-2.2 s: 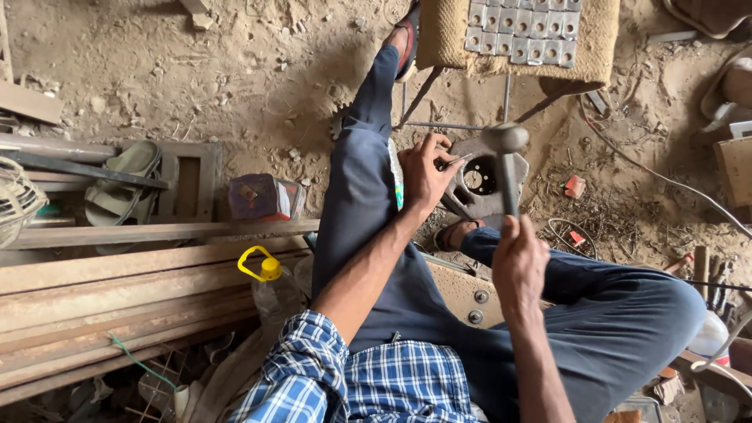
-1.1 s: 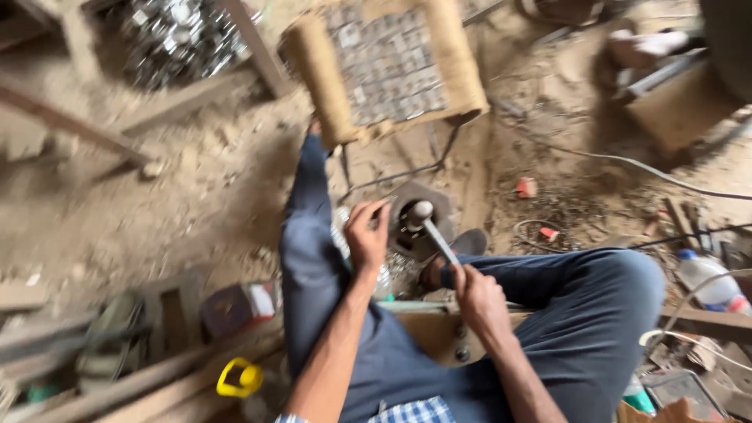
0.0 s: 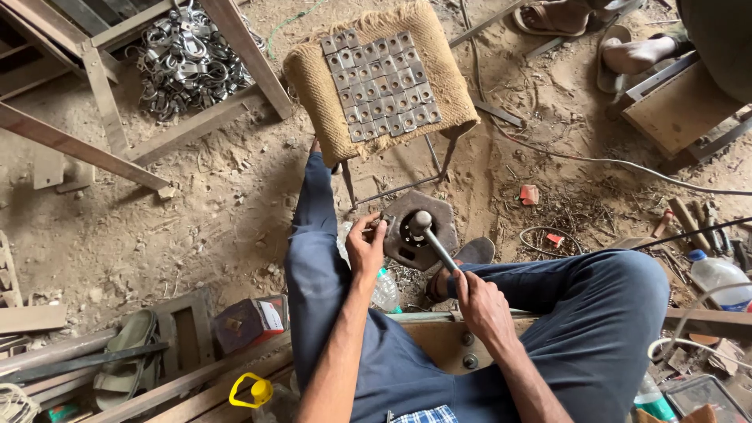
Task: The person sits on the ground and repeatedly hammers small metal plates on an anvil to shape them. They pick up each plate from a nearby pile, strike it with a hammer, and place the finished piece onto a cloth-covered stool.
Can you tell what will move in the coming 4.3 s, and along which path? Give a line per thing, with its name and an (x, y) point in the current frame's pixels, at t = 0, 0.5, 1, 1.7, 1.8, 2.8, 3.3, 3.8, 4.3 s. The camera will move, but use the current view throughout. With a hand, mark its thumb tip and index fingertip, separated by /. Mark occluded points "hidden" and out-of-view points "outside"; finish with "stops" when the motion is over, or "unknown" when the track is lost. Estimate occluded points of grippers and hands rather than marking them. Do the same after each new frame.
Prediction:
left hand: (384, 223)/(381, 216) (372, 220)/(376, 216) (372, 224)/(376, 211) (387, 225)/(377, 217) (387, 225)/(379, 218) (379, 222)/(370, 211) (385, 224)/(364, 213) (385, 226)/(366, 213) (393, 228)/(385, 221)

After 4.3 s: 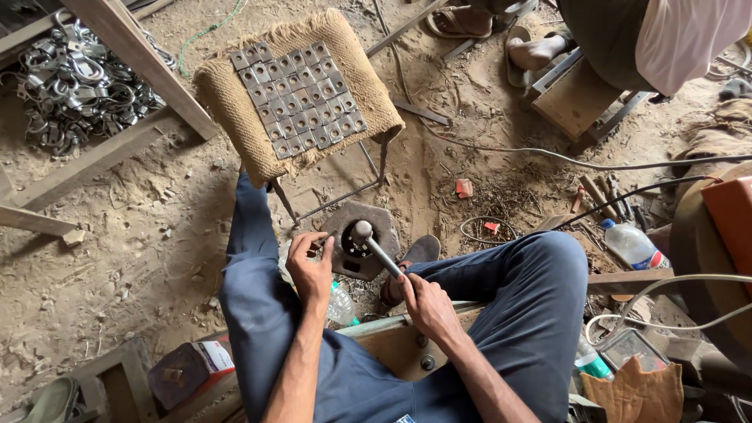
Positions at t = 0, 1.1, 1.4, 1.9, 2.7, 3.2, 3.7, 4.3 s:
ball-peen hammer: (381, 253) (380, 253) (381, 253) (381, 254) (379, 254) (368, 255) (346, 242) (372, 243)
small metal plate with hole: (324, 240) (325, 235) (333, 233) (333, 232) stops
left hand: (332, 240)/(324, 235) (326, 240)/(322, 228) (343, 242)/(331, 236) (345, 240)/(323, 222) (337, 236)/(323, 219) (319, 242)/(320, 219) (314, 245)/(315, 219) (329, 229)/(313, 214)
right hand: (402, 279)/(406, 281) (402, 277)/(405, 283) (402, 277)/(404, 283) (405, 280)/(408, 278) (404, 285)/(400, 256) (392, 288)/(379, 257) (371, 276)/(360, 245) (395, 284)/(385, 250)

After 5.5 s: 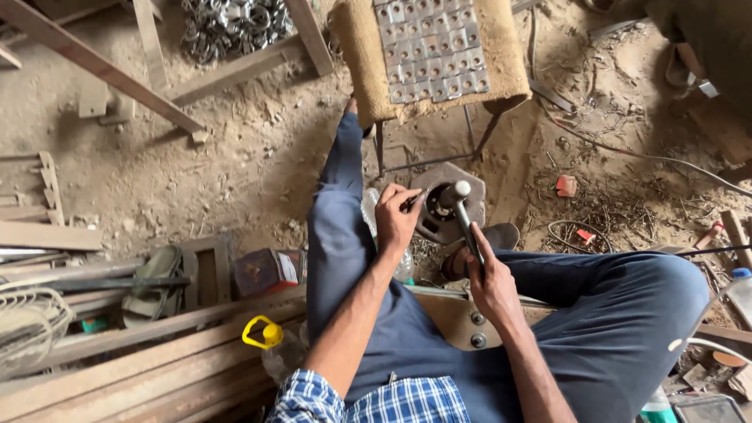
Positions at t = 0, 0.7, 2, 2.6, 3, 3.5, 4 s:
ball-peen hammer: (463, 216) (462, 216) (443, 198) (449, 193) (446, 197) (455, 218) (457, 217)
small metal plate with hole: (417, 197) (422, 195) (420, 194) (424, 193) (420, 194) (403, 183) (411, 195)
left hand: (423, 198)/(418, 191) (425, 196)/(420, 196) (425, 191)/(419, 193) (428, 193)/(422, 197) (424, 194)/(419, 195) (406, 186)/(402, 183) (428, 193)/(409, 197)
right hand: (471, 259)/(477, 223) (472, 258)/(476, 223) (461, 239)/(456, 204) (466, 237)/(463, 205) (463, 241)/(459, 206) (469, 261)/(470, 230) (470, 262)/(473, 225)

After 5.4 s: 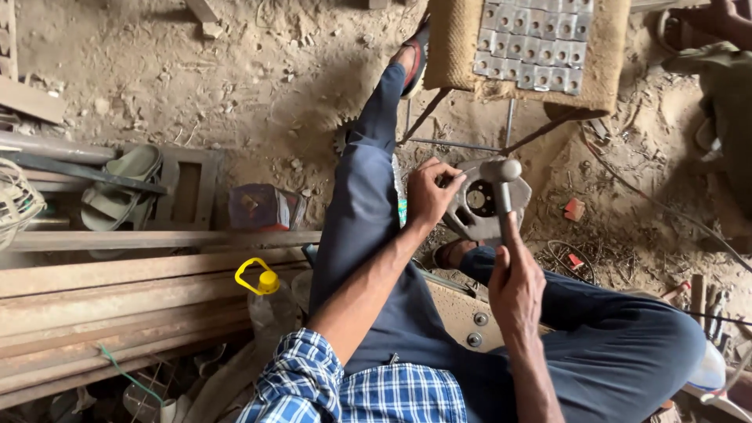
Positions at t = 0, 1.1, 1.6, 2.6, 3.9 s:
ball-peen hammer: (503, 200) (518, 184) (523, 184) (509, 200) (498, 221)
small metal plate with hole: (463, 173) (469, 173) (470, 173) (461, 175) (446, 162)
left hand: (463, 176)/(457, 177) (465, 176)/(458, 178) (465, 180)/(459, 182) (467, 177)/(461, 178) (459, 165)/(451, 159)
right hand: (503, 246)/(515, 212) (516, 236)/(529, 201) (519, 236)/(534, 203) (507, 248)/(520, 214) (492, 270)/(506, 235)

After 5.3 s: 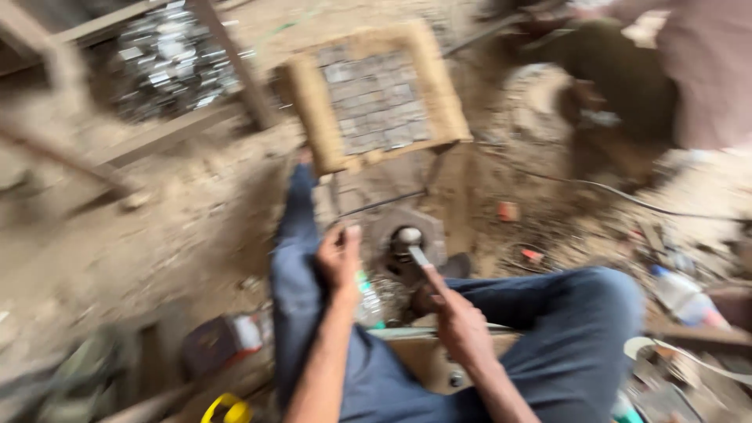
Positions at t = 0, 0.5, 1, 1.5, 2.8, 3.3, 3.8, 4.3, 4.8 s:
ball-peen hammer: (421, 258) (419, 260) (420, 259) (420, 259) (418, 259) (401, 247) (421, 261) stops
small metal plate with hole: (348, 228) (346, 229) (353, 228) (374, 243) (369, 238) stops
left hand: (354, 229)/(349, 222) (354, 232)/(346, 217) (359, 230)/(358, 220) (379, 239)/(381, 231) (378, 235)/(356, 228) (380, 234)/(362, 233) (375, 232)/(372, 218) (362, 232)/(358, 221) (372, 238)/(364, 223)
right hand: (439, 303)/(431, 267) (436, 302)/(436, 288) (436, 301)/(435, 288) (436, 301)/(434, 281) (433, 297)/(428, 261) (420, 286)/(412, 252) (439, 303)/(435, 270) (435, 301)/(433, 265) (435, 303)/(431, 283)

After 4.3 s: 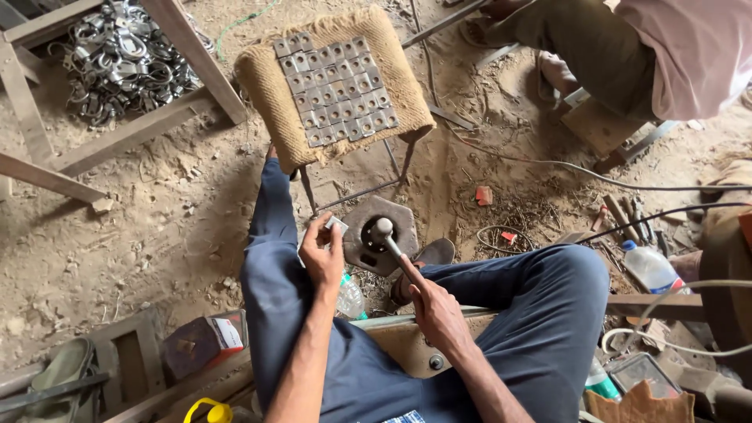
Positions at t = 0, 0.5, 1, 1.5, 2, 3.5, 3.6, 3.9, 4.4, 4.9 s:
left hand: (336, 224)/(331, 213) (346, 230)/(337, 215) (353, 232)/(348, 227) (354, 229)/(349, 224) (357, 227)/(351, 223) (346, 229)/(339, 225) (345, 228)/(337, 226) (342, 228)/(334, 223) (351, 231)/(343, 226) (349, 231)/(343, 228)
right hand: (411, 288)/(407, 253) (412, 291)/(408, 271) (411, 290)/(409, 266) (412, 291)/(408, 254) (409, 286)/(400, 254) (411, 294)/(413, 257) (408, 289)/(417, 274) (407, 289)/(415, 278) (402, 285)/(416, 307) (405, 284)/(416, 300)

